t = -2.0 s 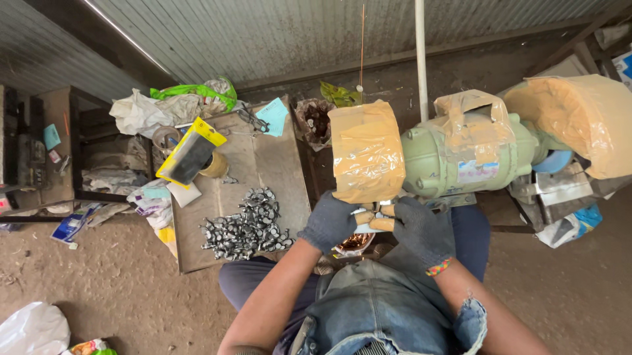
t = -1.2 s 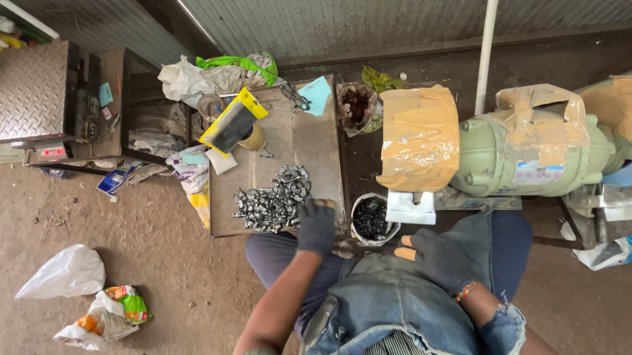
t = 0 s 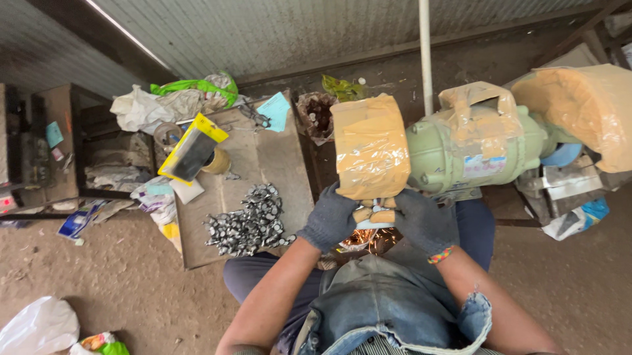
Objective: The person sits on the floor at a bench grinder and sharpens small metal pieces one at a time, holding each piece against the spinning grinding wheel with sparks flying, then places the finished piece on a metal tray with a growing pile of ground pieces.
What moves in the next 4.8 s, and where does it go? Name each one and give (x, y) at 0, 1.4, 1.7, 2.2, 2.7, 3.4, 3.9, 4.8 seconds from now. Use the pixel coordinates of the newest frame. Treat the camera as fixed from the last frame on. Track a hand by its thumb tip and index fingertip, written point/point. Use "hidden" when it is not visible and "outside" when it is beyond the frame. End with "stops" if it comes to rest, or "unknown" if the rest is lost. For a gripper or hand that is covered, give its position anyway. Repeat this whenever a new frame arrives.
small metal piece: (376, 208) (383, 210) (380, 210) (370, 249) hidden hidden hidden hidden
handful of small metal pieces: hidden hidden hidden hidden hidden (257, 198) (275, 194) (275, 253)
left hand: (366, 212)/(367, 201) (373, 213)/(372, 197) (365, 213)/(366, 205) (349, 256)/(360, 243) (285, 239)/(292, 234) (277, 201)/(237, 183) (287, 191)/(276, 180) (286, 230)/(298, 217)
right hand: (391, 214)/(387, 204) (383, 220)/(387, 206) (398, 215)/(392, 203) (381, 254)/(380, 238) (373, 259)/(379, 249) (364, 275)/(367, 263) (365, 271)/(368, 260) (279, 252)/(268, 224)

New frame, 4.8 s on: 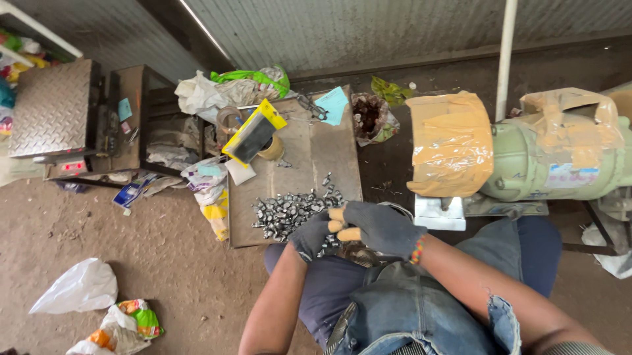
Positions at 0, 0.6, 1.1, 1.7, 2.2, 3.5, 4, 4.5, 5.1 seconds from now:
handful of small metal pieces: (330, 240) (298, 201) hidden hidden hidden (414, 282) hidden hidden hidden
small metal piece: hidden (377, 232) (443, 221) (445, 209) (436, 249) hidden hidden hidden hidden
small metal piece: hidden hidden hidden hidden hidden (444, 258) (445, 214) (446, 209) hidden
left hand: (344, 218)/(356, 208) (280, 176)/(290, 176) (425, 234)/(415, 224) (436, 215)/(433, 204) (429, 248)/(421, 238) (424, 260)/(428, 247) (436, 217)/(425, 207) (436, 211)/(433, 202) (427, 268)/(430, 254)
right hand: (340, 237)/(331, 209) (390, 234)/(384, 235) (446, 234)/(456, 221) (462, 220)/(458, 207) (440, 250)/(444, 235) (446, 272)/(444, 257) (453, 229)/(456, 215) (457, 218)/(454, 206) (454, 252)/(456, 234)

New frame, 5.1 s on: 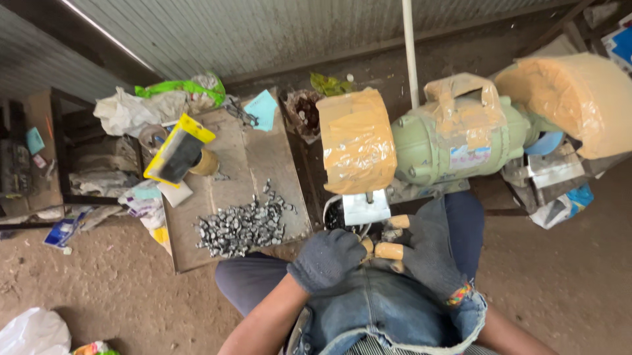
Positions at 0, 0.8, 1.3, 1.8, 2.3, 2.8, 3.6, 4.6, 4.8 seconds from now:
handful of small metal pieces: hidden (315, 267) (342, 267) (352, 278) (357, 287) hidden hidden (351, 270) (356, 276)
small metal piece: hidden (383, 262) (369, 253) (357, 245) (381, 261) (372, 204) (377, 250) hidden hidden
left hand: (359, 265)/(360, 251) (297, 236)/(311, 239) (320, 237)/(345, 234) (354, 256)/(356, 233) (371, 264)/(371, 237) (363, 207)/(357, 196) (358, 262)/(353, 251) (330, 240)/(351, 247) (329, 237)/(363, 242)
right hand: (378, 246)/(381, 227) (387, 277)/(392, 257) (359, 270)/(354, 238) (366, 252)/(356, 236) (377, 285)/(371, 253) (377, 219)/(370, 208) (378, 259)/(390, 234) (348, 264)/(343, 244) (342, 264)/(340, 244)

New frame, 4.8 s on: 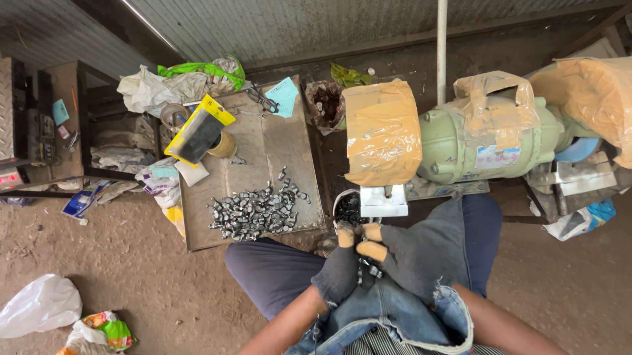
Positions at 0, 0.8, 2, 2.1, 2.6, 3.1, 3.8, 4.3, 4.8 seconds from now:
handful of small metal pieces: (369, 269) hidden (366, 266) (365, 271) (374, 257) hidden hidden (347, 248) (374, 248)
small metal piece: (358, 233) (388, 202) hidden hidden hidden hidden hidden hidden hidden
small metal piece: hidden hidden hidden hidden (380, 224) (391, 206) (386, 197) hidden hidden
left hand: (346, 228)/(378, 236) (381, 205)/(373, 193) (350, 231)/(373, 239) (360, 235)/(373, 240) (375, 229)/(381, 230) (379, 210)/(372, 190) (377, 205)/(376, 194) (320, 216)/(350, 219) (362, 215)/(382, 214)
right hand: (360, 255)/(359, 235) (397, 213)/(398, 200) (361, 255)/(355, 230) (363, 254)/(355, 235) (387, 239)/(375, 224) (395, 214)/(399, 202) (394, 206)/(391, 194) (365, 259)/(361, 230) (384, 258)/(373, 230)

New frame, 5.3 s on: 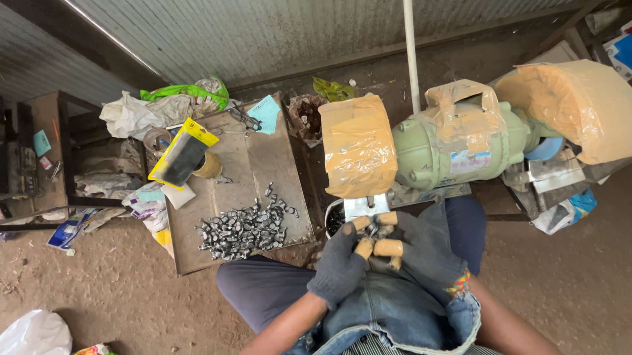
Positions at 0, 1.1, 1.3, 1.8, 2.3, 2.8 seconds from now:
small metal piece: (373, 231) (367, 206) (370, 224) hidden hidden hidden
left hand: (367, 238)/(368, 222) (352, 218)/(355, 197) (355, 236)/(356, 222) (341, 241)/(347, 226) (362, 213)/(358, 196) (355, 211)/(356, 197)
right hand: (382, 247)/(376, 226) (381, 215)/(374, 203) (376, 238)/(366, 229) (355, 264)/(352, 245) (373, 220)/(380, 206) (379, 213)/(376, 201)

